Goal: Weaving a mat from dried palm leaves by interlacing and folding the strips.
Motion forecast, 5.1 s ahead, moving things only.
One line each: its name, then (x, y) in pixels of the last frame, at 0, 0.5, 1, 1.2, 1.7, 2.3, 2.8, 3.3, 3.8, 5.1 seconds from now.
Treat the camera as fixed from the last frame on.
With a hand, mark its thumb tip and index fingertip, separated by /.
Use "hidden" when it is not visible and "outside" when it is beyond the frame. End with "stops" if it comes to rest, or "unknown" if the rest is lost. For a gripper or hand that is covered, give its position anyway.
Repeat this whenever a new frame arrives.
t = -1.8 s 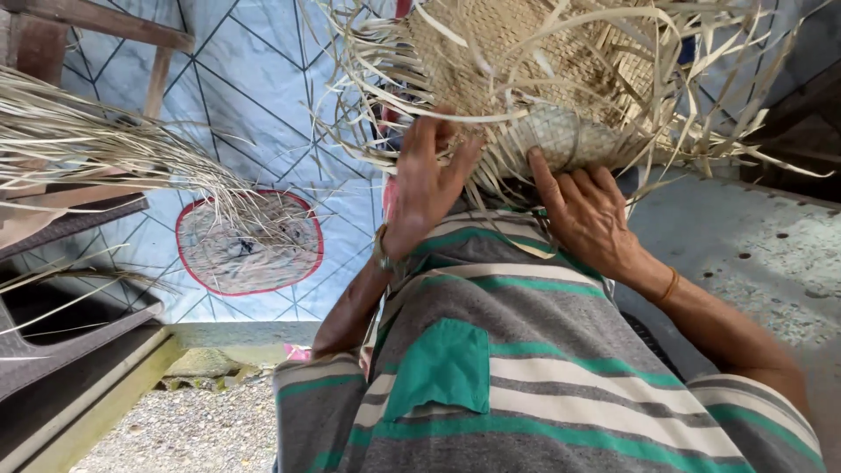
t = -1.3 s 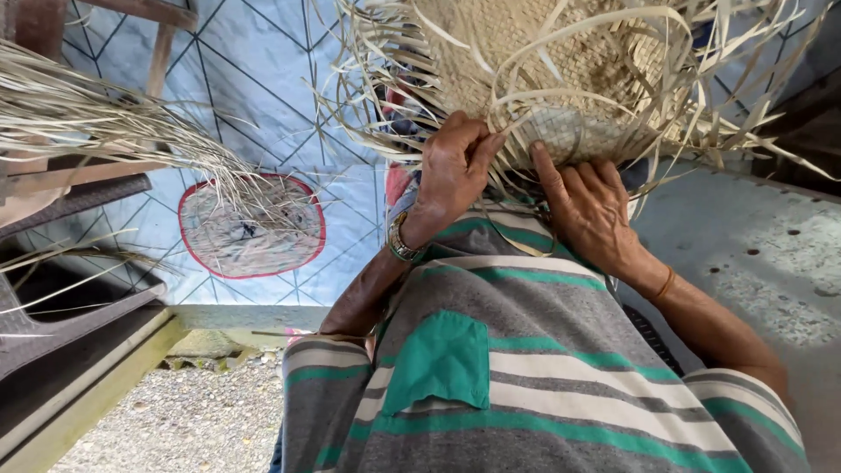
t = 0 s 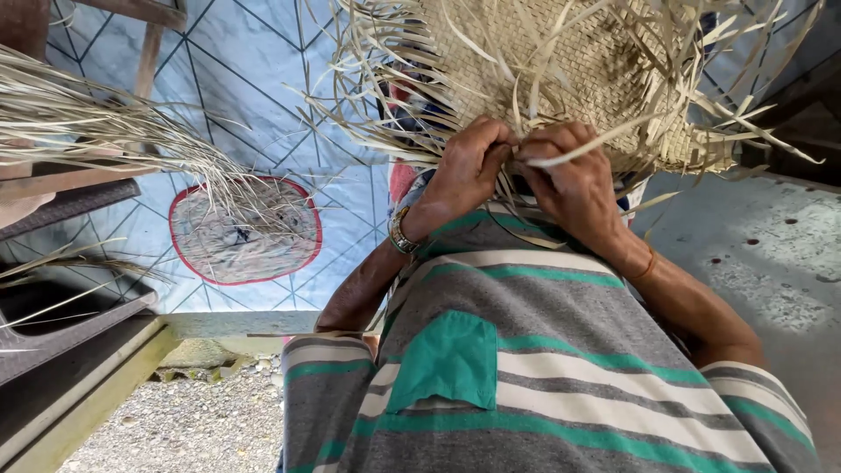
woven palm leaf mat: (555, 68) (552, 64) (566, 50) (567, 51) (567, 49) (563, 52) (563, 52) (565, 53) (565, 51) (563, 59)
left hand: (506, 137)/(515, 140) (518, 134)/(521, 142) (546, 142)/(550, 147) (546, 137)/(554, 146) (551, 136)/(547, 138) (543, 124)/(555, 129) (550, 124)/(554, 118) (555, 139)/(563, 133) (558, 143)/(557, 140) (555, 133)/(560, 115)
right hand: (521, 159)/(522, 156) (553, 208)/(550, 215) (548, 158)/(556, 151) (551, 169)/(563, 160) (581, 152)/(584, 141) (549, 152)/(556, 153) (584, 156)/(585, 150) (566, 167)/(572, 158) (587, 151)/(577, 142) (586, 165)/(603, 168)

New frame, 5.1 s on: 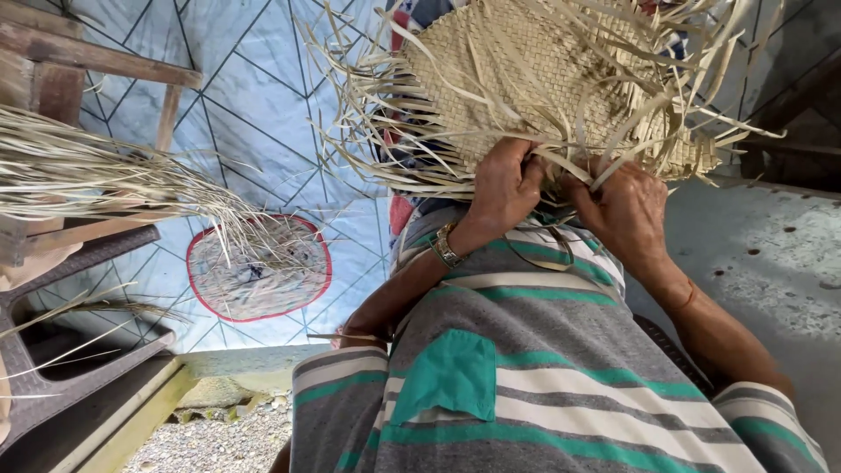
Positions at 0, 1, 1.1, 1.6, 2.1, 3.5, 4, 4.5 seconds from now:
woven palm leaf mat: (539, 89) (545, 87) (547, 84) (546, 78) (546, 78) (557, 91) (548, 93) (544, 83)
left hand: (539, 156)/(541, 139) (547, 153)/(553, 148) (546, 152)/(549, 140) (539, 144)/(551, 141) (540, 155)/(547, 155) outside (553, 148)/(523, 173) (557, 149)/(555, 136)
right hand: (570, 184)/(587, 186) (577, 171)/(578, 153) (573, 166)/(571, 154) (549, 152)/(561, 147) (562, 188)/(574, 185) (581, 206)/(573, 174) (558, 222)/(574, 192) (562, 164)/(561, 131)

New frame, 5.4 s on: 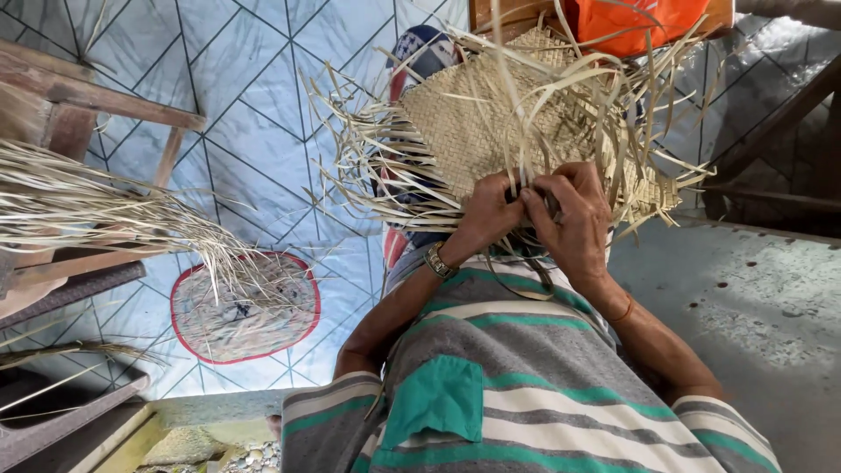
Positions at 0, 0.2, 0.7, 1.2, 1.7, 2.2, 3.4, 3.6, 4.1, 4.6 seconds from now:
left hand: (525, 188)/(536, 178) (534, 183)/(540, 182) (543, 195)/(540, 190) (534, 186)/(534, 189) (469, 223)/(465, 218) (520, 198)/(512, 161) (535, 194)/(538, 181) (540, 198)/(539, 193) (539, 199)/(543, 192) (534, 186)/(540, 177)
right hand: (526, 190)/(534, 187) (515, 209)/(521, 205) (527, 212)/(520, 200) (537, 196)/(549, 189) (549, 179)/(558, 184) (550, 177)/(561, 183) (561, 170)/(560, 179) (580, 165)/(583, 167) (655, 130)/(653, 136) (562, 198)/(558, 190)

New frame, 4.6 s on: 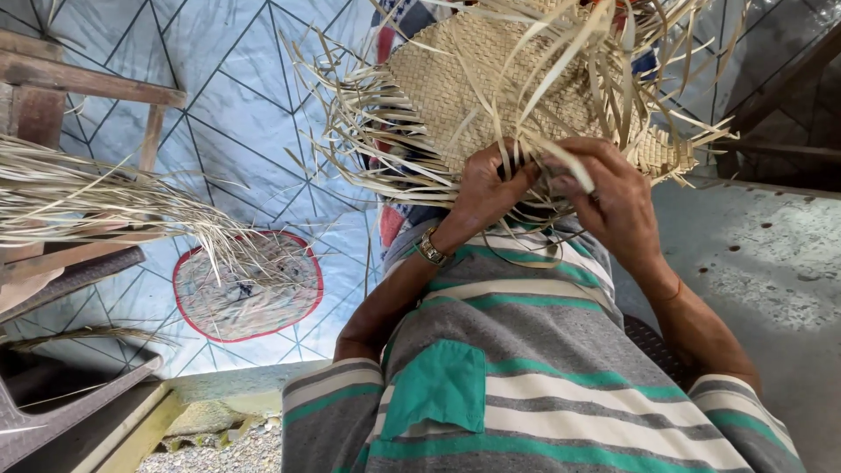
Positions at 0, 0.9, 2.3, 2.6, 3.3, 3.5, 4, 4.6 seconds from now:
left hand: (533, 164)/(539, 154) (542, 171)/(538, 156) (536, 163)/(533, 160) (546, 162)/(540, 153) (556, 173)/(549, 181) (550, 166)/(548, 180) (525, 175)/(518, 184) (517, 172)/(513, 184)
right hand: (563, 177)/(559, 168) (544, 176)/(552, 154) unknown

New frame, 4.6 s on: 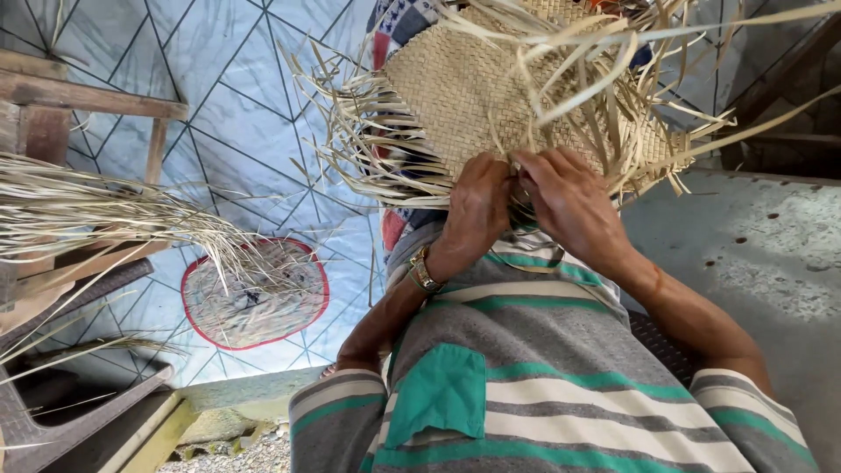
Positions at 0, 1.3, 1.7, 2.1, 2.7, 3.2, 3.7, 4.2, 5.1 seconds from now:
woven palm leaf mat: (518, 97) (516, 102) (520, 100) (526, 98) (532, 93) (526, 94) (534, 95) (537, 93) (533, 100)
left hand: (516, 171)/(512, 183) (527, 173)/(531, 177) (533, 168)/(540, 172) (533, 166)/(543, 172) (539, 182)/(539, 178) (538, 164)/(542, 171) (552, 163)/(556, 165) (559, 180)/(562, 168) (562, 155)/(560, 169)
right hand: (526, 179)/(516, 162) (539, 204)/(555, 207) (546, 196)/(565, 199) (554, 199)/(548, 196) (607, 204)/(590, 182) (552, 191)/(555, 185) (557, 202)/(564, 194) (582, 183)/(572, 181) (587, 192)/(584, 189)

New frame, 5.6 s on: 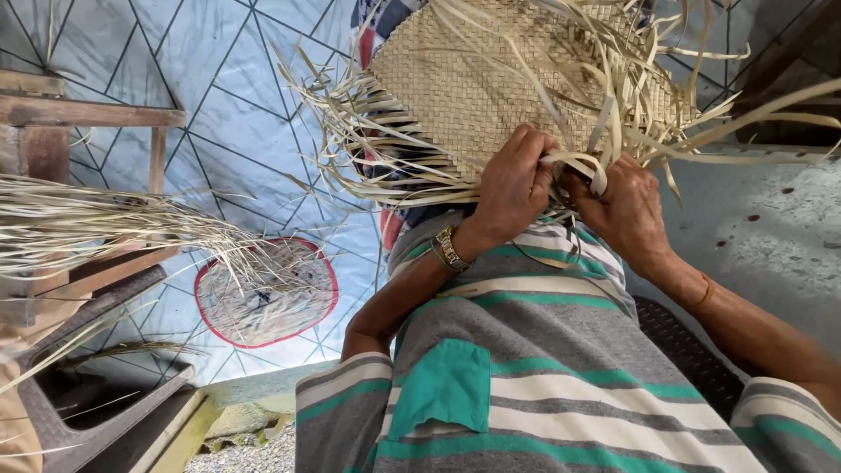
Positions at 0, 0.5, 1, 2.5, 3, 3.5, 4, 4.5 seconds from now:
left hand: (550, 157)/(558, 153) (568, 174)/(560, 161) (561, 172)/(549, 176) unknown
right hand: (566, 178)/(594, 198) (594, 178)/(576, 172) (656, 160)/(673, 114) (560, 168)/(553, 123) (557, 128)/(561, 101) (552, 138)/(557, 141) (553, 138)/(558, 140) (546, 143)/(558, 148)

